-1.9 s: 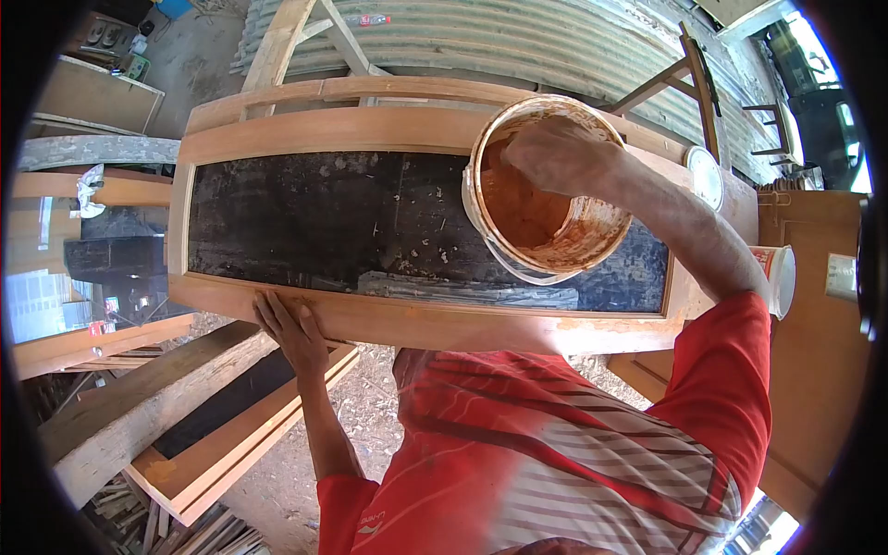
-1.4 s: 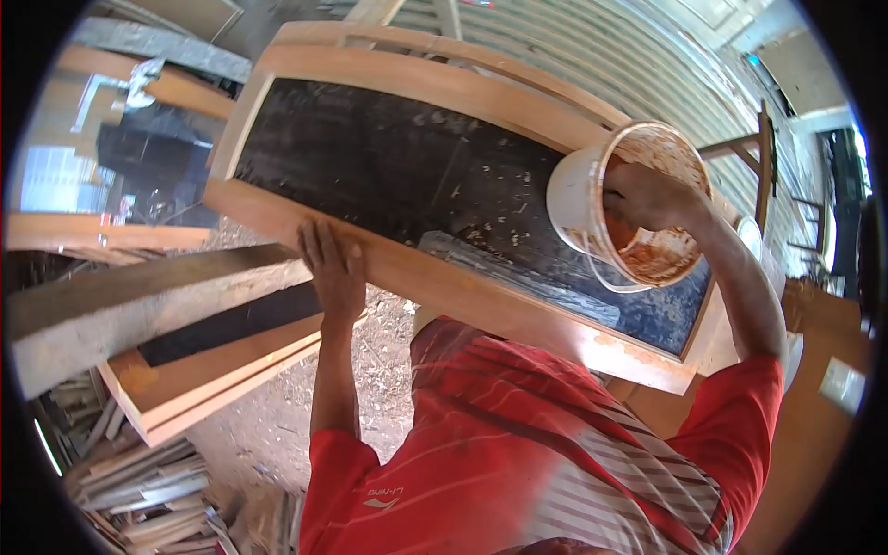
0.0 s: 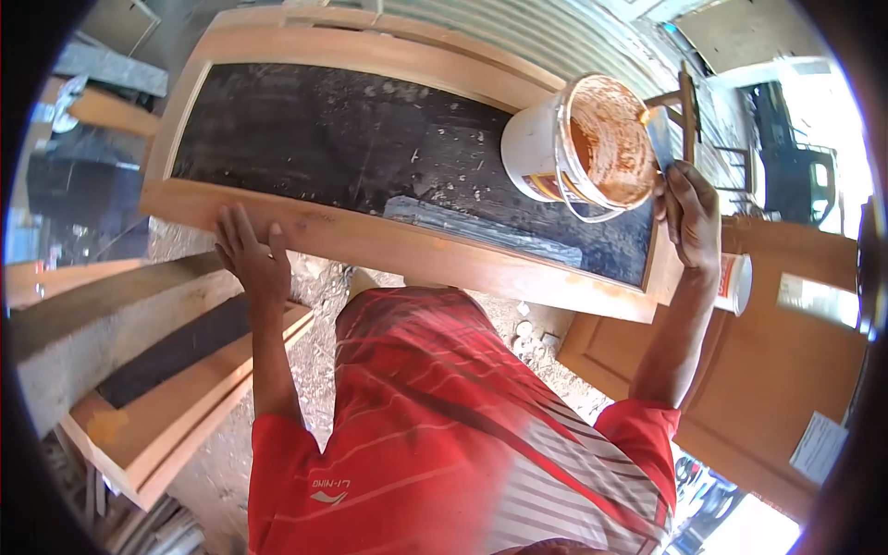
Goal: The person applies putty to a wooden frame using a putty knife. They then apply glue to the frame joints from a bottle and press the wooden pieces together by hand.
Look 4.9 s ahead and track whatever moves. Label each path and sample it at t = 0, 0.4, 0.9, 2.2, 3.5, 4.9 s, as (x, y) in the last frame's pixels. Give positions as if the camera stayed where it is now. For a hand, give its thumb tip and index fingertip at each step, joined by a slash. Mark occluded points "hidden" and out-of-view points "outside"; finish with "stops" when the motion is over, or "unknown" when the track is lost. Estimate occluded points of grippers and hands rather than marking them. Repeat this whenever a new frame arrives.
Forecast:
putty knife: (660, 146) (662, 157) (340, 216) (292, 237) (303, 241) (278, 232)
left hand: (275, 224)/(239, 203) (281, 230)/(256, 203) (230, 223)/(214, 218) (230, 222)/(226, 215) (250, 233)/(235, 220) (249, 235)/(241, 219)
right hand: (675, 169)/(660, 175) (674, 188)/(655, 197) (359, 234)/(359, 238) (309, 275)/(299, 234) (303, 268)/(310, 252) (281, 258)/(286, 240)

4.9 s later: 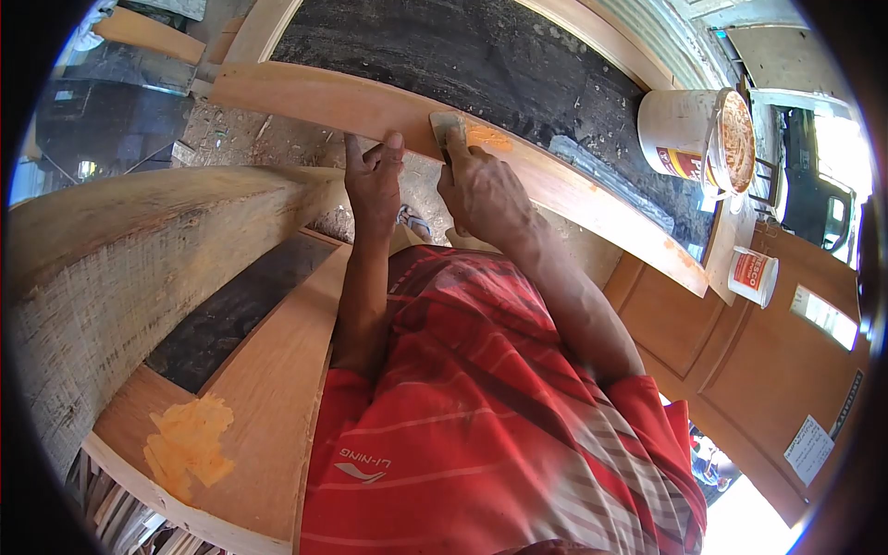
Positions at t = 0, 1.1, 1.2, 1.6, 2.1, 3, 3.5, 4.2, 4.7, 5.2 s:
putty knife: (448, 139) (498, 166) (501, 161) (493, 176) (522, 174) (521, 210) (600, 205) (650, 199) (664, 201) (652, 194)
left hand: (400, 137)/(368, 121) (396, 136)/(364, 124) (398, 134)/(366, 121) (396, 132)/(365, 121) (396, 136)/(367, 120) (396, 133)/(374, 117) (400, 130)/(385, 125) (398, 131)/(382, 126) (402, 131)/(365, 127) (378, 140)/(366, 141)
right hand: (450, 169)/(454, 150) (502, 197)/(501, 177) (506, 195)/(505, 173) (504, 208)/(495, 179) (542, 191)/(525, 171) (542, 244)/(533, 209) (593, 233)/(602, 207) (645, 229)/(648, 206) (672, 225)/(663, 207) (656, 216)/(648, 185)

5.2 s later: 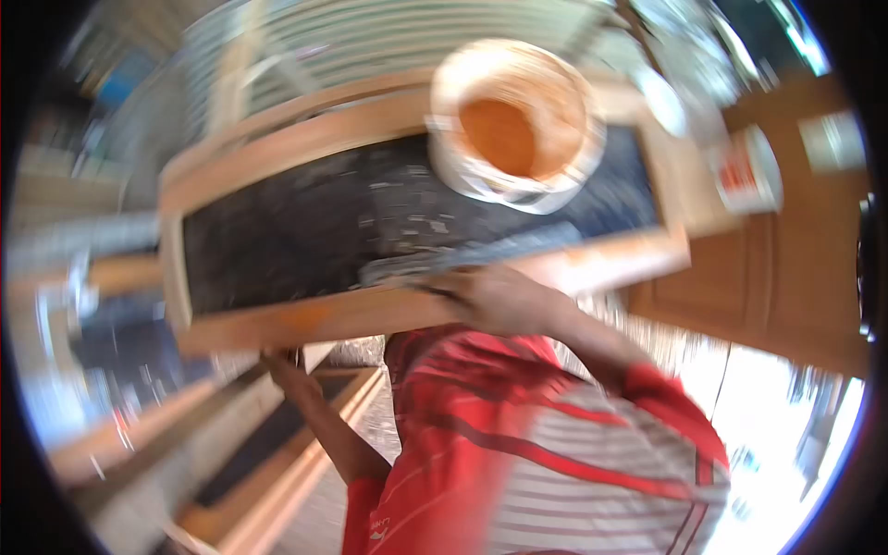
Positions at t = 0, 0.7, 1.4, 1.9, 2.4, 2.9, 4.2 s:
white bucket of orange putty: (516, 125) (516, 125) (516, 125) (516, 125) (510, 127) (356, 164) (231, 220)
putty knife: (430, 287) (414, 335) (391, 341) (500, 257) (632, 172) (470, 102) (191, 190)
left hand: (265, 345)/(272, 337) (259, 348)/(255, 336) (282, 341)/(277, 330) (311, 259)/(248, 247) (493, 196)/(472, 145) (336, 244)/(300, 226) (223, 289)/(191, 284)
right hand: (445, 307)/(422, 280) (430, 351)/(425, 332) (392, 351)/(388, 325) (525, 284)/(508, 263) (647, 194)/(627, 196) (493, 138)/(476, 107) (196, 193)/(205, 188)

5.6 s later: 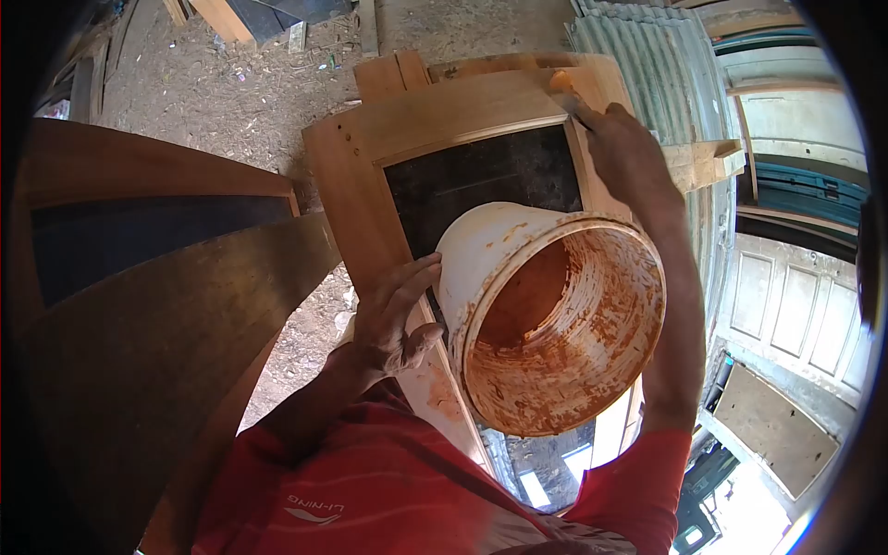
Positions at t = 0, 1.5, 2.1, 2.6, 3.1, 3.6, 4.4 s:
putty knife: (573, 103) (580, 109) (586, 108) (572, 93) (682, 333) (631, 543) (455, 554)
left hand: (446, 327)/(434, 267) (447, 317)/(433, 268) (441, 311)/(432, 264) (435, 306)/(429, 268) (437, 316)/(435, 277) (403, 353)/(410, 296) (243, 424)/(239, 406)
right hand: (598, 127)/(578, 109) (592, 132)/(578, 108) (600, 119)/(588, 101) (598, 125)/(600, 127) (673, 359)/(672, 328) (618, 548)/(611, 541) outside/(430, 545)

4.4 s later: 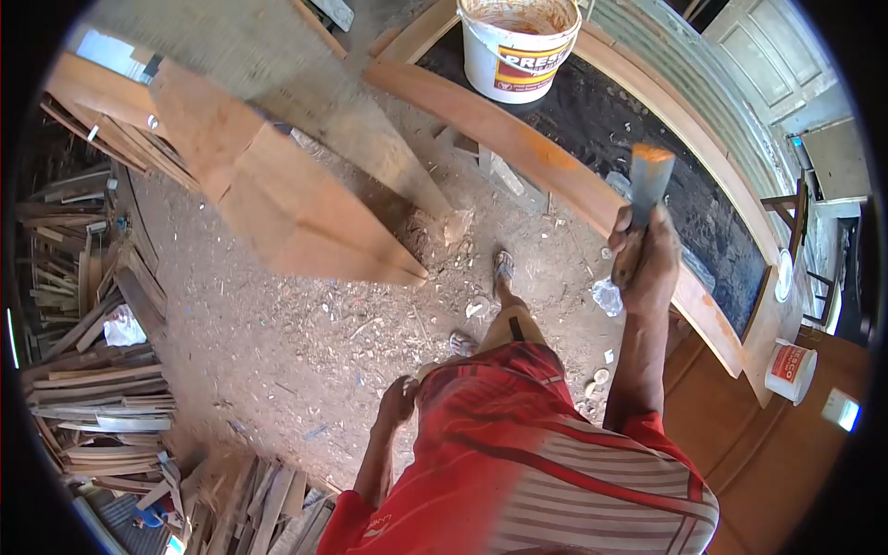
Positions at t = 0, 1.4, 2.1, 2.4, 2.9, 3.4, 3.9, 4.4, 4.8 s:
putty knife: (647, 187) (521, 130) (480, 117) (479, 121) (480, 119) (483, 128) (486, 112) (504, 213) (549, 174)
left hand: (417, 381)/(407, 375) (502, 203)/(495, 178) (374, 343)/(371, 343) (366, 343)/(364, 344) (359, 343)/(357, 344) (355, 341)/(353, 343) (347, 322)/(345, 323) (283, 286)/(283, 283) (302, 354)/(304, 353)
right hand: (660, 208)/(626, 211) (530, 153)/(526, 125) (470, 130)/(484, 116) (467, 128)/(479, 126) (470, 128)/(479, 130) (481, 132)/(486, 138) (484, 126)/(486, 131) (512, 243)/(516, 230) (551, 184)/(563, 190)

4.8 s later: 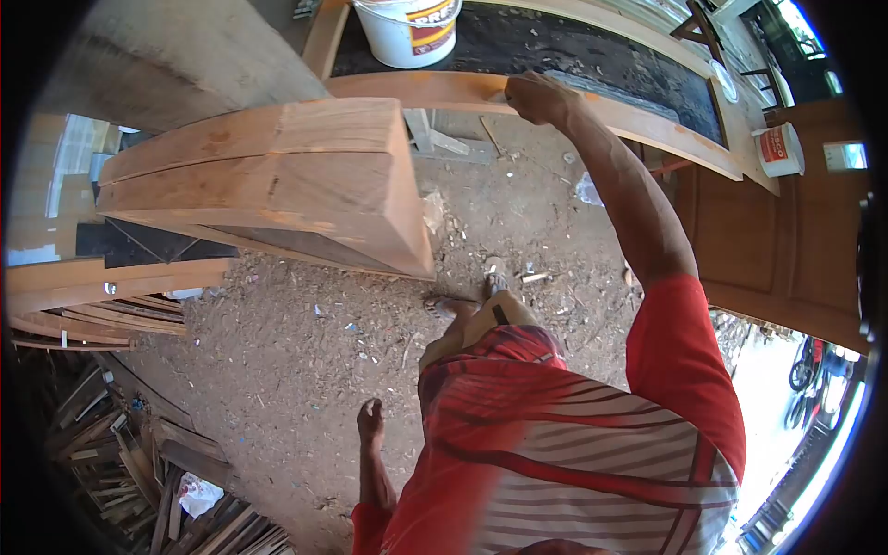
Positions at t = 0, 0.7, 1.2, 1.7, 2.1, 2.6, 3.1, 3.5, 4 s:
putty knife: (502, 96) (543, 209) (436, 269) (361, 311) (243, 277) (225, 192) (272, 133) (284, 125) (290, 100)
left hand: (376, 400)/(377, 400) (419, 433)/(418, 428) (331, 453)/(330, 451) (249, 388)/(252, 383) (256, 401)/(260, 404) (170, 248)/(170, 253) (237, 102)/(248, 94) (282, 62)/(301, 35) (306, 65)/(331, 47)
right hand: (510, 102)/(521, 102) (549, 219)/(548, 213) (473, 378)/(479, 373) (365, 325)/(368, 320) (246, 289)/(249, 286) (222, 206)/(227, 205) (257, 143)/(271, 133) (269, 133)/(286, 126) (280, 101)/(289, 100)

